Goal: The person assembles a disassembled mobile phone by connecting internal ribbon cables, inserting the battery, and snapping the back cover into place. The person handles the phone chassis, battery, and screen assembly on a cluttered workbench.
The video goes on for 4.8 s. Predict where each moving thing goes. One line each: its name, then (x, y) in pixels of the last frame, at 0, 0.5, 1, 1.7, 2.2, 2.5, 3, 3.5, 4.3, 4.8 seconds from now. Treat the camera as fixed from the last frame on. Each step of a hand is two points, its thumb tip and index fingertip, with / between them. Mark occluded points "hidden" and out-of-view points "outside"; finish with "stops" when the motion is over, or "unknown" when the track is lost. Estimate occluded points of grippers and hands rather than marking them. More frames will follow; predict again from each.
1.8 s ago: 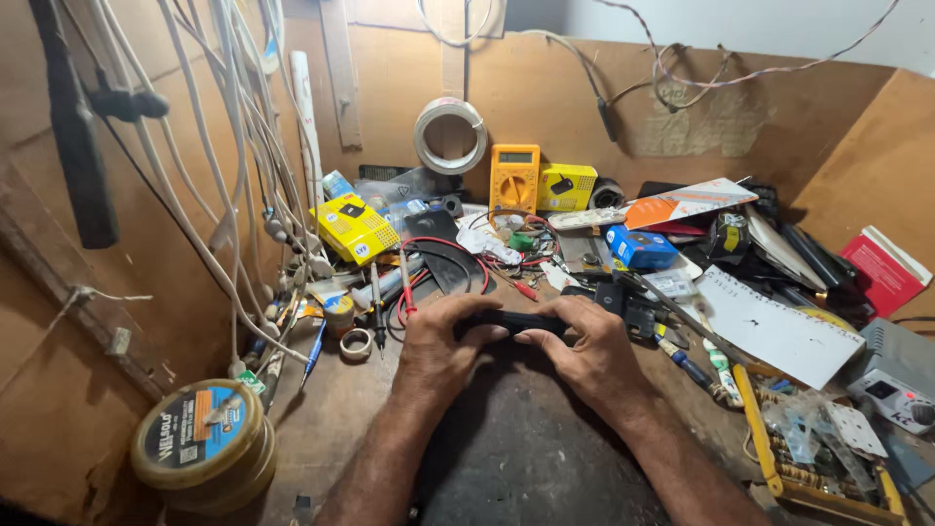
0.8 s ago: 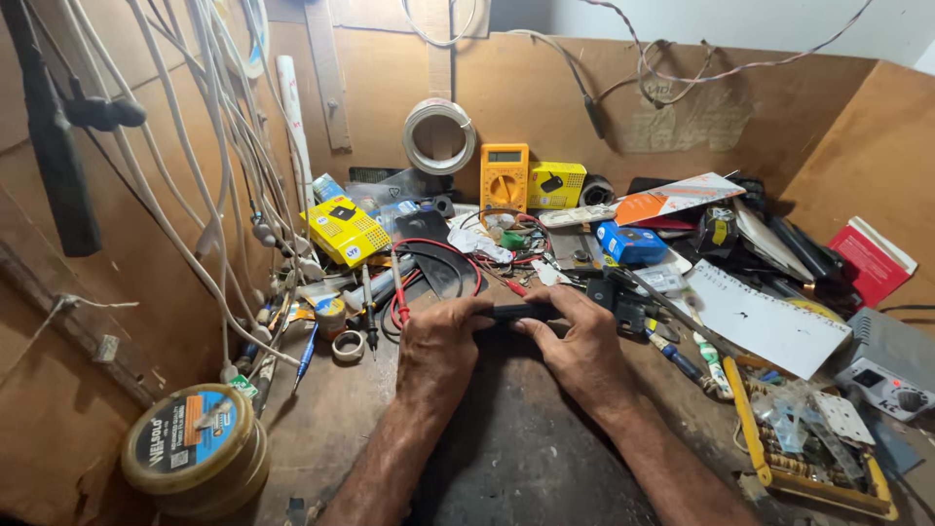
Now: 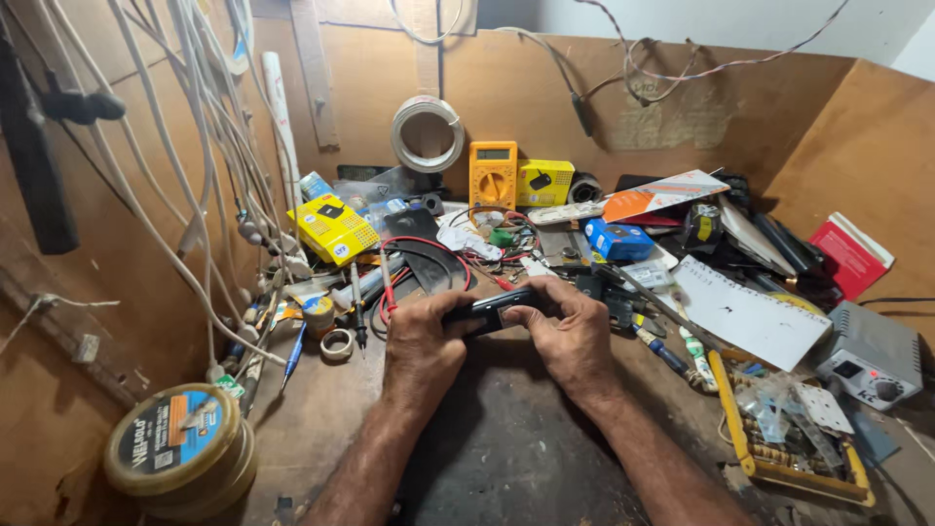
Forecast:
black mobile phone body: (491, 311) (490, 279) (489, 286) (497, 290) (498, 293) (497, 294) (497, 292) (496, 289) (504, 293) (488, 292)
black phone battery: hidden hidden (585, 285) (512, 295) (503, 300) (497, 303) (497, 302) (502, 309) (503, 302) (541, 301)
left hand: (471, 320)/(474, 298) (489, 284)/(484, 273) (462, 275)/(490, 260) (483, 283)/(497, 258) (480, 278)/(502, 263) (479, 279)/(504, 268) (477, 279)/(501, 265) (500, 287)/(505, 275) (483, 279)/(509, 268) (462, 275)/(493, 273)
right hand: (506, 310)/(515, 290) (571, 262)/(583, 259) (568, 292)/(606, 277) (512, 290)/(510, 268) (504, 305)/(514, 284) (509, 304)/(504, 278) (511, 299)/(510, 281) (521, 296)/(521, 288) (516, 289)/(521, 283) (552, 277)/(556, 272)

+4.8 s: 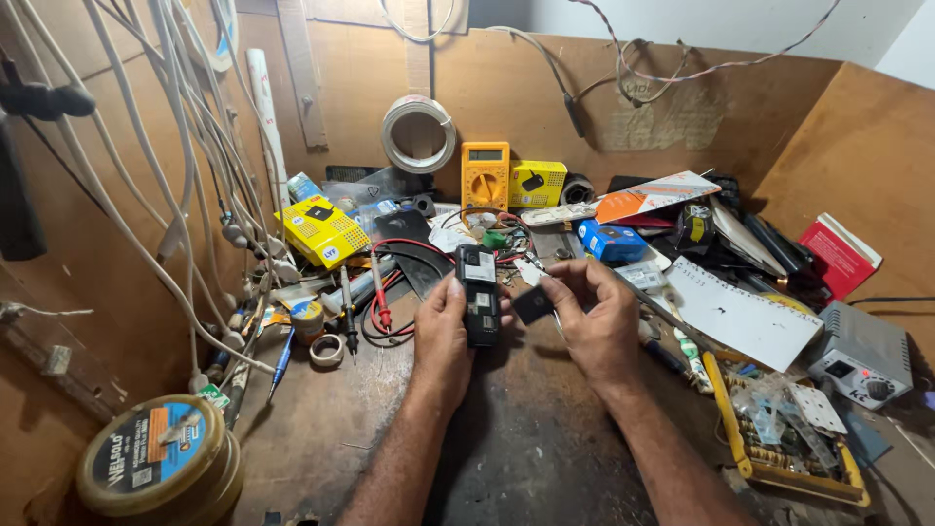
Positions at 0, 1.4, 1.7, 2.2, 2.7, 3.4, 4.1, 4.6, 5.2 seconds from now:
black mobile phone body: (479, 295) (495, 297) (480, 299) (479, 300) (475, 303) (484, 316) (505, 336) (508, 324) (511, 322)
black phone battery: (533, 304) (502, 311) (609, 294) (591, 271) hidden hidden hidden hidden hidden
black phone back cover: (555, 299) (555, 299) (555, 299) (569, 292) (508, 293) (526, 277) (509, 332) (510, 320) (513, 318)
left hand: (453, 278)/(485, 275) (479, 281)/(505, 288) (471, 274)/(493, 284) (467, 275)/(490, 283) (487, 290)/(492, 277) (454, 260)/(510, 272) (496, 286)/(533, 307) (514, 309)/(534, 294) (524, 325)/(536, 297)
right hand: (544, 280)/(548, 274) (505, 316)/(511, 296) (632, 248)/(616, 264) (574, 319)/(584, 292) (526, 309)/(521, 289) (565, 273)/(567, 265) (520, 286)/(532, 268) (537, 274)/(533, 280) (574, 260)/(546, 278)

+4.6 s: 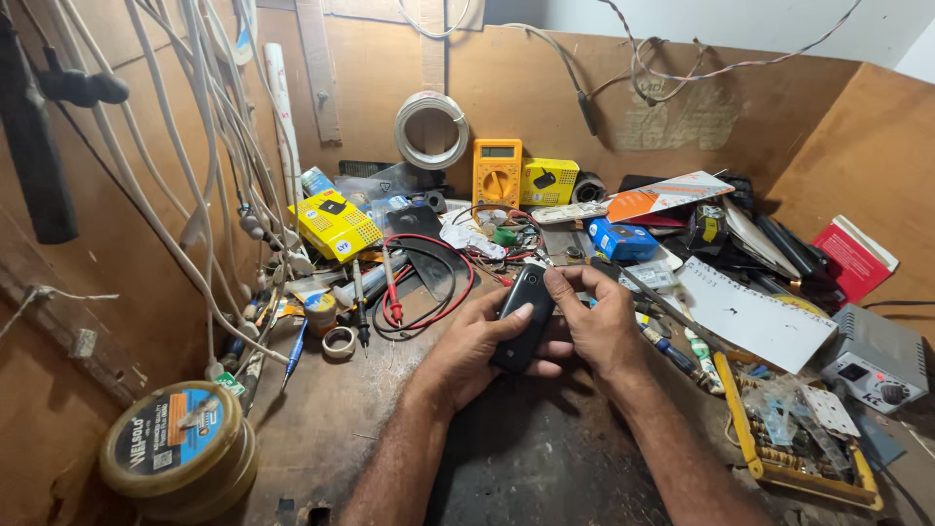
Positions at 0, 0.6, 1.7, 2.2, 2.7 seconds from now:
black mobile phone body: (520, 321) (523, 319) (525, 314) (496, 287) hidden
black phone back cover: (523, 317) (526, 315) (528, 317) (500, 284) hidden
left hand: (527, 306)/(547, 291) (537, 322)/(548, 294) (514, 287)/(537, 285) (508, 287)/(488, 276) (520, 317)/(490, 305)
right hand: (550, 272)/(545, 278) (588, 258)/(559, 276) (580, 248)/(560, 227) (555, 266)/(561, 255) (551, 277)/(555, 280)

